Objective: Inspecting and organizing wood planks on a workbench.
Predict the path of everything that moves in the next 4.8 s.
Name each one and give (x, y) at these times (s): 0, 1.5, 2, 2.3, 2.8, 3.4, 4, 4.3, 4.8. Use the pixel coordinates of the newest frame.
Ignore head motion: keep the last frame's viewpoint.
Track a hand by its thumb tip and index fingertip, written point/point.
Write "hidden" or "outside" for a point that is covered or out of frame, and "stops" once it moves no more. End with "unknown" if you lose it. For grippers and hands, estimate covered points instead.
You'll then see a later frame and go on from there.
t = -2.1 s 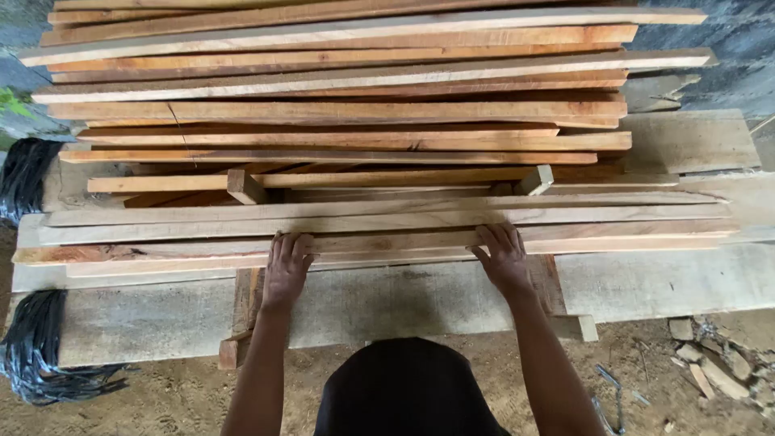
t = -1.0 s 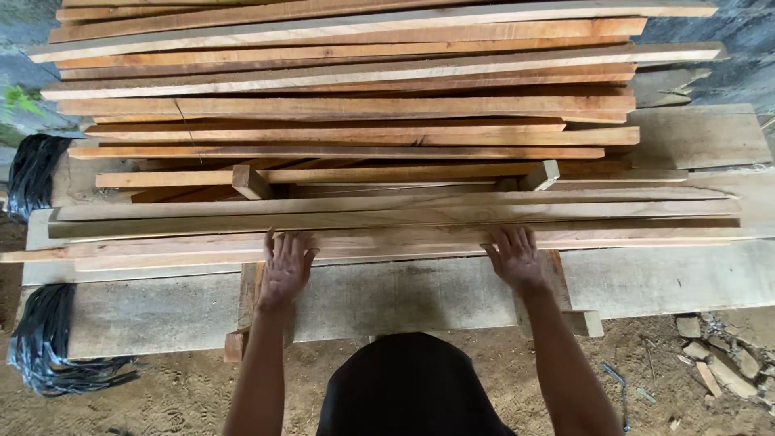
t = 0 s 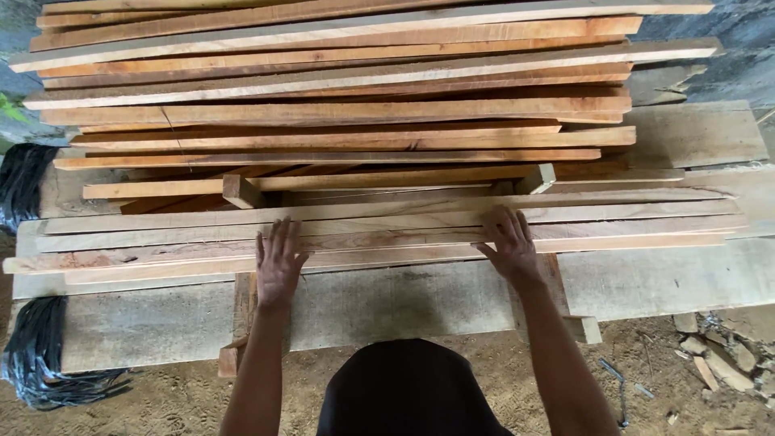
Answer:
reddish knotty wood plank: (387, 240) (406, 238) (444, 235) (453, 234) (461, 235) (429, 235) (384, 237) stops
left hand: (308, 253)/(297, 219) (405, 255)/(394, 200) (412, 252)/(395, 198) (423, 247)/(400, 197) (428, 247)/(408, 197) (427, 250)/(403, 198) (321, 256)/(312, 199) (322, 255)/(312, 201) (332, 256)/(315, 205)
right hand: (474, 246)/(481, 219) (447, 248)/(451, 196) (532, 248)/(527, 203) (543, 241)/(555, 188) (544, 241)/(558, 190) (485, 248)/(487, 200) (444, 244)/(451, 192) (445, 246)/(452, 197) (440, 250)/(453, 195)

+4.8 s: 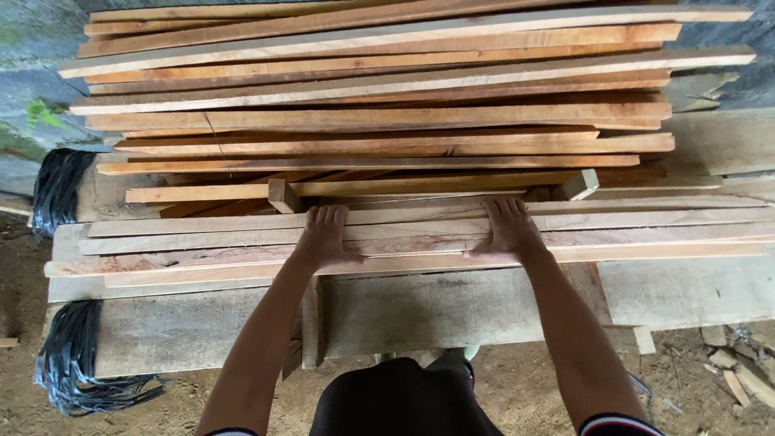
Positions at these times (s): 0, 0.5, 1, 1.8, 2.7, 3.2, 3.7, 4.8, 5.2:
long pale wood plank: (409, 84) (409, 84) (409, 84) (409, 84) (419, 92) (437, 135) (437, 211) (434, 275) (434, 274)
left hand: (363, 261)/(346, 210) (375, 223)/(360, 213) (373, 221)/(363, 216) (334, 122)/(329, 112) (328, 105)/(309, 88) (324, 157)/(307, 131) (321, 213)/(325, 204) (353, 295)/(345, 275) (347, 293)/(340, 278)
right hand: (470, 256)/(483, 201) (470, 255)/(480, 200) (473, 240)/(481, 206) (503, 113)/(510, 101) (502, 92)/(527, 73) (532, 140)/(563, 112) (538, 207)/(553, 196) (511, 280)/(525, 262) (515, 278)/(524, 265)

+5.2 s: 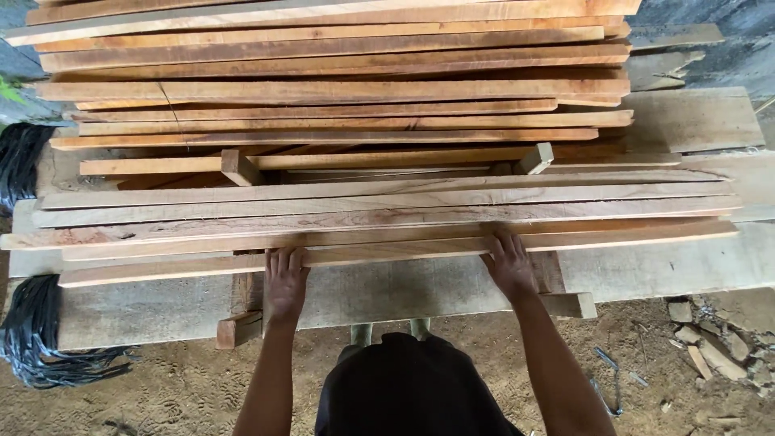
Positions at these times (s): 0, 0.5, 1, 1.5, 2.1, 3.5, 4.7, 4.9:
long pale wood plank: (397, 249) (395, 250) (390, 242) (390, 233) (389, 240) (392, 241) (395, 258) (395, 261)
left hand: (312, 268)/(303, 253) (315, 267)/(301, 253) (311, 258)/(292, 248) (310, 248)/(302, 243) (309, 253)/(298, 245) (321, 258)/(310, 238) (328, 273)/(309, 247) (325, 272)/(310, 247)
right hand: (478, 254)/(486, 240) (479, 254)/(489, 238) (473, 241)/(482, 224) (476, 236)/(481, 230) (481, 247)/(486, 235) (469, 242)/(482, 230) (463, 264)/(476, 239) (468, 267)/(478, 243)

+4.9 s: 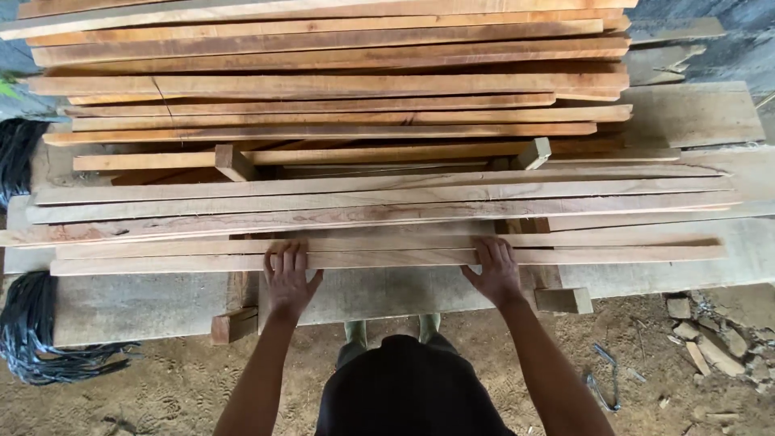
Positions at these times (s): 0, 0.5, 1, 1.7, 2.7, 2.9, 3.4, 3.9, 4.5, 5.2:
long pale wood plank: (390, 258) (398, 266) (389, 253) (392, 249) (397, 236) stops
thin pale wood slat: (390, 243) (411, 279) (411, 279) (411, 279) (411, 279) (411, 279) (411, 279) (411, 279) (389, 258) (396, 263)
left hand: (320, 269)/(305, 244) (308, 281)/(310, 267) (302, 264)/(304, 245) (319, 261)/(309, 242) (319, 253)/(311, 236) (313, 249)/(310, 238) (316, 246)/(305, 239) (337, 277)/(327, 273) (341, 270)/(320, 252) (319, 274)/(305, 257)
right hand: (463, 264)/(473, 241) (475, 265)/(482, 253) (480, 259)/(483, 244) (472, 255)/(477, 238) (470, 238)/(476, 229) (472, 236)/(476, 230) (471, 236)/(478, 228) (465, 260)/(475, 256) (450, 261)/(465, 246) (470, 265)/(486, 243)

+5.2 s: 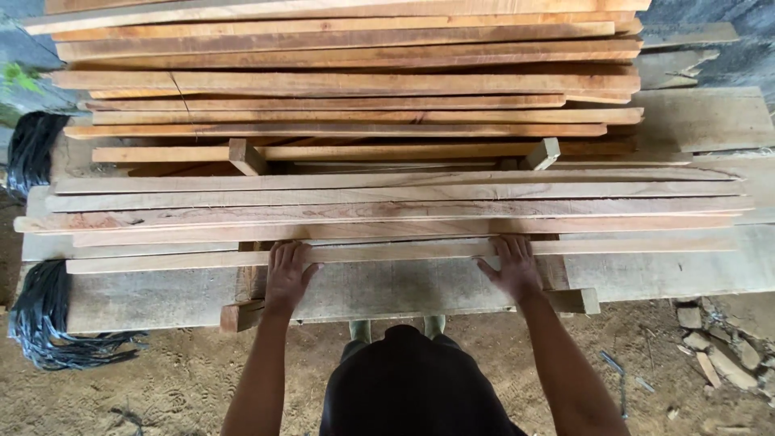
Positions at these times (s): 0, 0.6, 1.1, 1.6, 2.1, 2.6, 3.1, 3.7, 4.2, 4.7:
bowed pale wood plank: (361, 5) (361, 5) (361, 5) (361, 5) (361, 5) (361, 5) (392, 3) (401, 26) (395, 119) (381, 229)
left hand: (323, 265)/(310, 247) (339, 187)/(330, 170) (339, 198)/(329, 180) (337, 185)/(331, 175) (332, 170)/(325, 177) (302, 85)/(298, 85) (289, 21)/outside (297, 56)/(276, 35) (280, 149)/(266, 116) (294, 240)/(283, 219)
right hand: (473, 259)/(490, 237) (468, 173)/(476, 153) (460, 186)/(471, 170) (467, 178)/(479, 180) (457, 170)/(473, 179) (476, 74)/(484, 64) (475, 23)/outside (494, 40)/outside (486, 126)/(514, 97) (475, 237)/(498, 215)

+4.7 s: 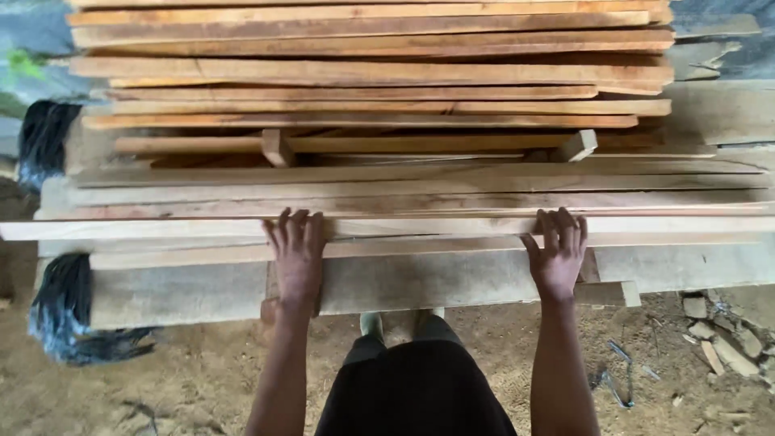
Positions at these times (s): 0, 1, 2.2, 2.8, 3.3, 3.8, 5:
bowed pale wood plank: (424, 226) (422, 253) (424, 238) (425, 230) (424, 228) (417, 252) (424, 236)
left hand: (329, 238)/(320, 216) (335, 271)/(334, 249) (344, 253)/(338, 242) (344, 246)/(338, 231) (366, 241)/(370, 226) (370, 261)/(350, 246) (357, 250)/(355, 239)
right hand: (516, 233)/(540, 211) (511, 261)/(515, 242) (512, 242)/(522, 231) (510, 236)/(524, 219) (494, 230)/(495, 221) (486, 250)/(505, 237) (492, 240)/(493, 229)

